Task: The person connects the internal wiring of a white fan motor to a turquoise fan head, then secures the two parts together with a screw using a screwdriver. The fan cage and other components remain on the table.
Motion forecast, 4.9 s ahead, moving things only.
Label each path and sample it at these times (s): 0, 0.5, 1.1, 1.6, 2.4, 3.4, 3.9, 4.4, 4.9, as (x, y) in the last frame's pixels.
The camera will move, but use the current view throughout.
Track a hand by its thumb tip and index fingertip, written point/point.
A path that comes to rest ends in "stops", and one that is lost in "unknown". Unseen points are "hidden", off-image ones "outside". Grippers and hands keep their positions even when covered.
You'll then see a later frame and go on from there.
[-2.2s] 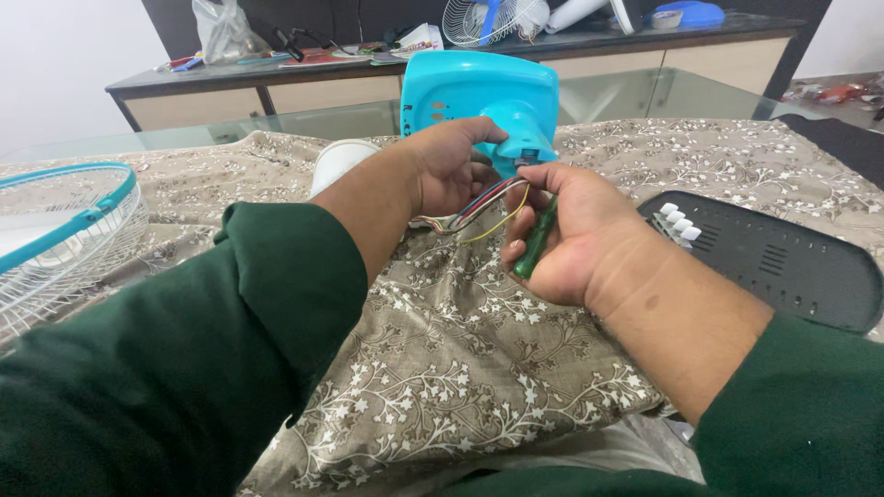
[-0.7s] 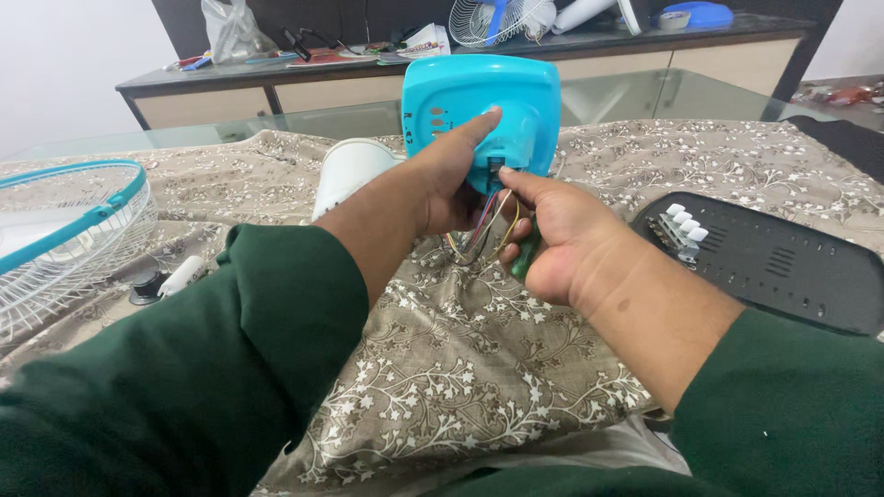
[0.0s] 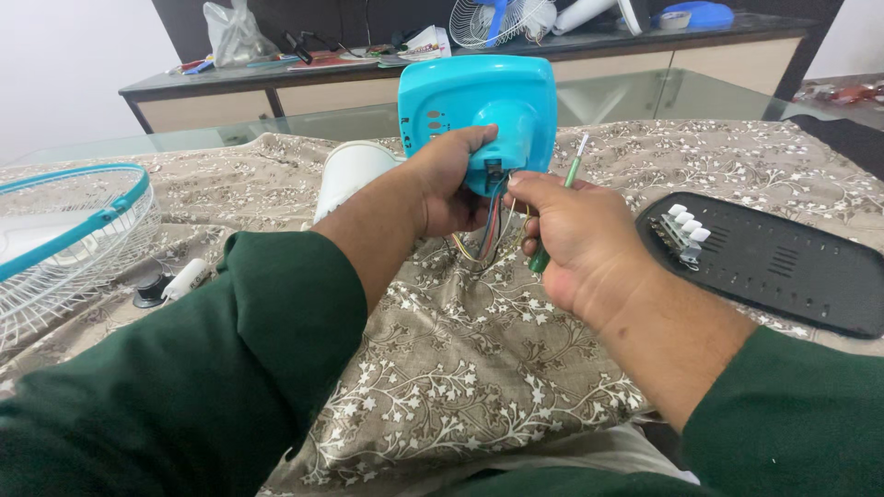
turquoise fan stand: (488, 121) (487, 125) (486, 127) (496, 126) (588, 139) (626, 144) (641, 139) (665, 120) (657, 122)
green screwdriver: (564, 200) (574, 176) (576, 221) (580, 224) (606, 218) (736, 118) (757, 115) (802, 94) (788, 95)
multicolored wire bundle: (489, 232) (508, 226) (519, 238) (510, 249) (490, 270) (490, 270) (505, 233) (484, 211) (482, 206)
left hand: (493, 126)/(512, 160) (491, 132)/(506, 169) (497, 141)/(514, 172) (516, 160)/(521, 188) (529, 216)/(527, 202) (505, 207)/(487, 169) (516, 264)/(496, 248) (490, 231)/(460, 215) (492, 210)/(465, 213)
right hand: (516, 184)/(524, 188) (529, 170)/(533, 168) (547, 190)/(541, 207) (529, 211)/(539, 220) (563, 227)/(576, 227) (652, 141)/(683, 111) (668, 132)/(717, 105) (697, 116)/(769, 86) (684, 126)/(749, 94)

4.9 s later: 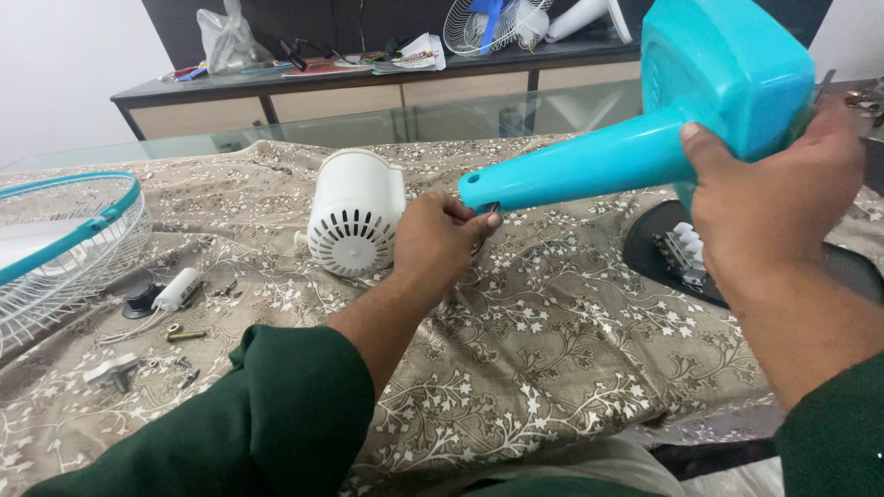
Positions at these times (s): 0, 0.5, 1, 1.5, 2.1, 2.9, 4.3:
turquoise fan stand: (670, 135) (617, 133) (588, 173) (585, 184) (595, 179) (608, 152) (603, 178)
green screwdriver: (809, 110) (710, 196) (623, 273) (544, 341) stops
multicolored wire bundle: (486, 218) hidden hidden hidden hidden (444, 211) (435, 213)
left hand: (497, 222)/(469, 225) (485, 222)/(480, 210) (482, 198)/(491, 219) (550, 202)/(517, 150) (543, 228)/(508, 195) (546, 195)/(516, 165) (630, 229)/(604, 198)
right hand: (698, 139)/(767, 108) (566, 189)/(614, 173) (502, 241)/(532, 232) (547, 217)/(543, 216) (562, 235)/(567, 227) (562, 215)/(558, 237) (660, 178)/(651, 181)

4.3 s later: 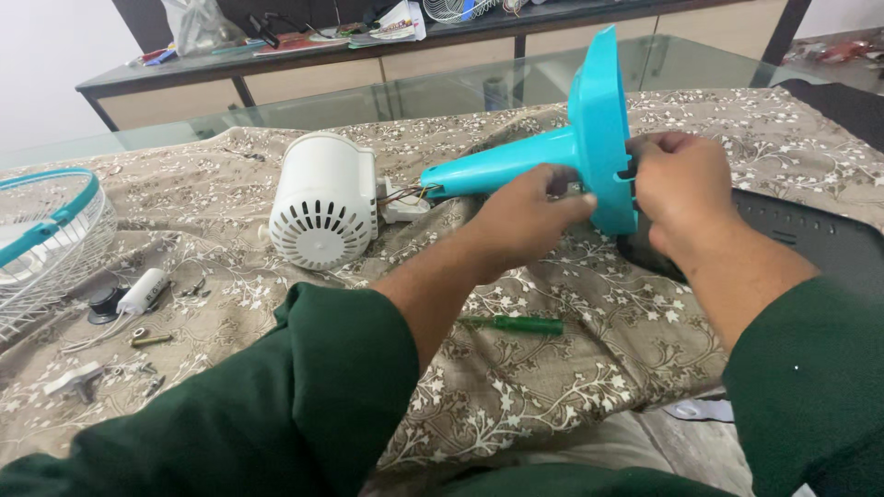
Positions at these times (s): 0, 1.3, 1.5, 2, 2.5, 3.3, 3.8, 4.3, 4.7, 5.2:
turquoise fan stand: (569, 149) (582, 156) (590, 153) (583, 154) (591, 156) (564, 140) (559, 143) (559, 143) (574, 141) (580, 141)
white fan motor: (325, 202) (329, 179) (329, 177) (328, 177) (326, 180) (320, 191) (307, 184) (315, 208) (306, 201) (299, 207)
multicolored wire bundle: (402, 195) hidden hidden hidden hidden hidden hidden (373, 190) stops
left hand: (600, 201)/(576, 169) (445, 214)/(419, 188) (447, 203)/(416, 183) (440, 211)/(421, 179) (428, 214)/(421, 172) (397, 200)/(407, 165) (399, 211)/(398, 201) (380, 226)/(365, 163) (341, 221)/(329, 150) (342, 217)/(319, 153)
right hand: (635, 144)/(625, 148) (617, 183)/(624, 161) (628, 193)/(628, 156) (612, 196)/(613, 162) (623, 202)/(612, 158) (599, 181)/(590, 143) (687, 80)/(694, 74) (453, 186)/(469, 187) (508, 128)/(499, 168) (513, 131)/(505, 161)

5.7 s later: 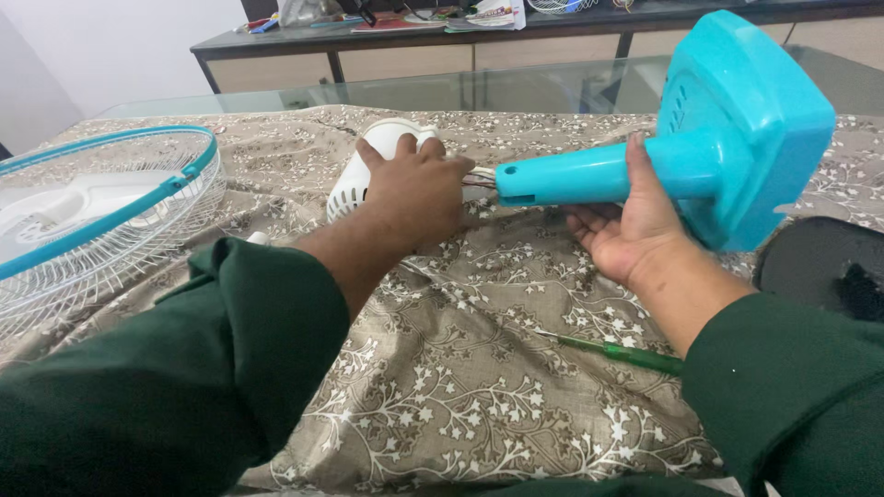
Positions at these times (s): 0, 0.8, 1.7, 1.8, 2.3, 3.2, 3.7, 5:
turquoise fan stand: (698, 155) (692, 148) (671, 143) (669, 143) (678, 140) (666, 79) (670, 97) (665, 117)
multicolored wire bundle: (479, 178) (489, 187) (474, 184) (475, 185) (480, 188) (459, 173) (463, 175) (465, 182)
left hand: (482, 225)/(466, 165) (468, 213)/(471, 187) (458, 193)/(455, 185) (463, 198)/(461, 184) (458, 207)/(458, 195) (440, 208)/(439, 185) (448, 204)/(444, 185) (442, 193)/(423, 177)
right hand: (639, 140)/(598, 166) (632, 123)/(595, 158) (605, 117)/(579, 153) (602, 120)/(579, 153) (595, 119)/(579, 149) (575, 73)/(574, 111) (586, 89)/(588, 115) (576, 106)/(571, 134)

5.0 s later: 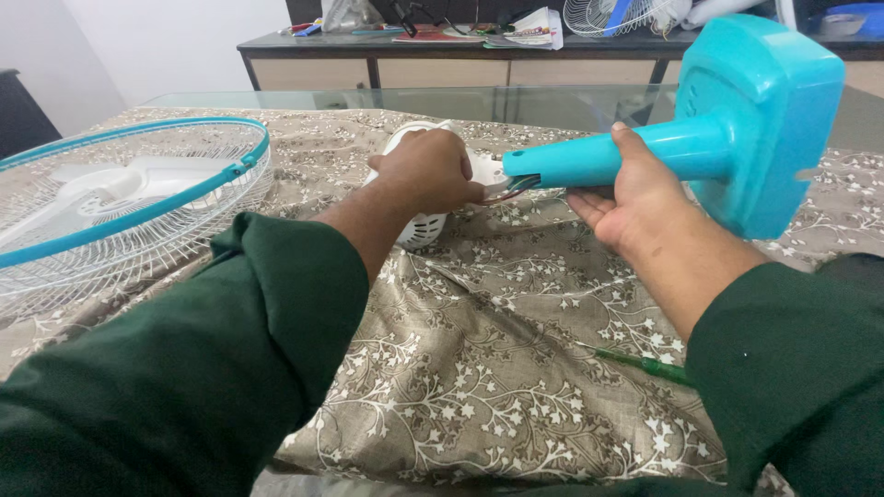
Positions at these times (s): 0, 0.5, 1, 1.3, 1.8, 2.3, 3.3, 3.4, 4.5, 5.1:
turquoise fan stand: (707, 144) (697, 144) (683, 159) (678, 163) (679, 171) (657, 182) stops
multicolored wire bundle: (506, 192) (501, 202) (501, 202) (501, 202) (501, 202) (501, 202) (501, 202) (501, 202) (498, 203) (489, 203)
left hand: (479, 201)/(460, 184) (482, 216)/(491, 161) (485, 207)/(487, 161) (502, 205)/(486, 165) (501, 212)/(511, 164) (499, 214)/(503, 167) (495, 210)/(501, 168) (498, 207)/(502, 165) (492, 218)/(503, 170) (500, 206)/(490, 144)
right hand: (619, 126)/(609, 153) (612, 133)/(602, 153) (602, 138)/(592, 161) (602, 141)/(587, 164) (604, 151)/(578, 186) outside (694, 193)/(699, 172) (696, 196)/(702, 169) (733, 178)/(715, 171) (713, 144)/(786, 98)

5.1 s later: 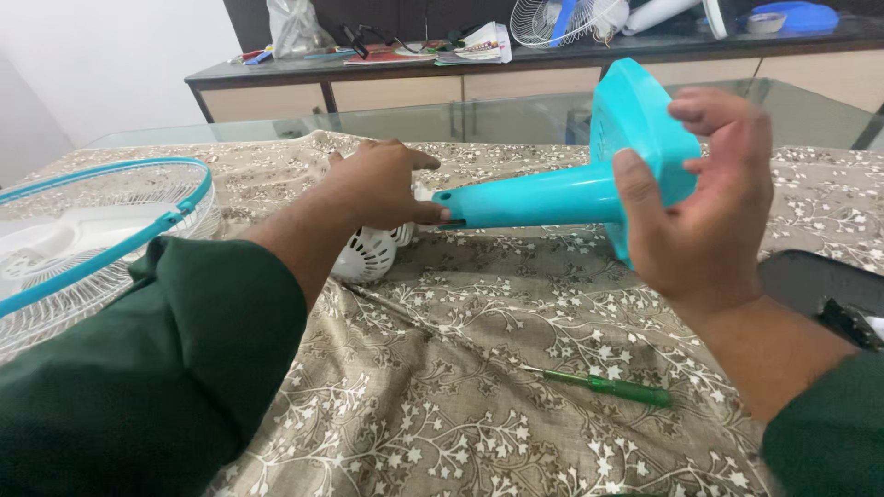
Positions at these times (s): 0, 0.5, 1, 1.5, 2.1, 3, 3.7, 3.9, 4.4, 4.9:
brass bolt: hidden (251, 336) (251, 336) (257, 342) (266, 349) (531, 295) hidden hidden hidden hidden
left hand: (448, 225)/(434, 164) (197, 286)/(186, 283) (124, 382)/(116, 366) (208, 337)/(214, 321) (236, 347)/(239, 335) (259, 301)/(244, 309) (326, 226)/(340, 245) (321, 217)/(310, 248) (345, 180)/(338, 248) (360, 234)/(328, 250)
right hand: (627, 159)/(685, 112) (406, 307)/(408, 293) (266, 367)/(201, 332) (272, 360)/(260, 354) (287, 371)/(270, 371) (535, 286)/(534, 283) (573, 281)/(563, 278) (595, 284)/(590, 285) (644, 206)/(763, 155) (607, 217)/(660, 200)

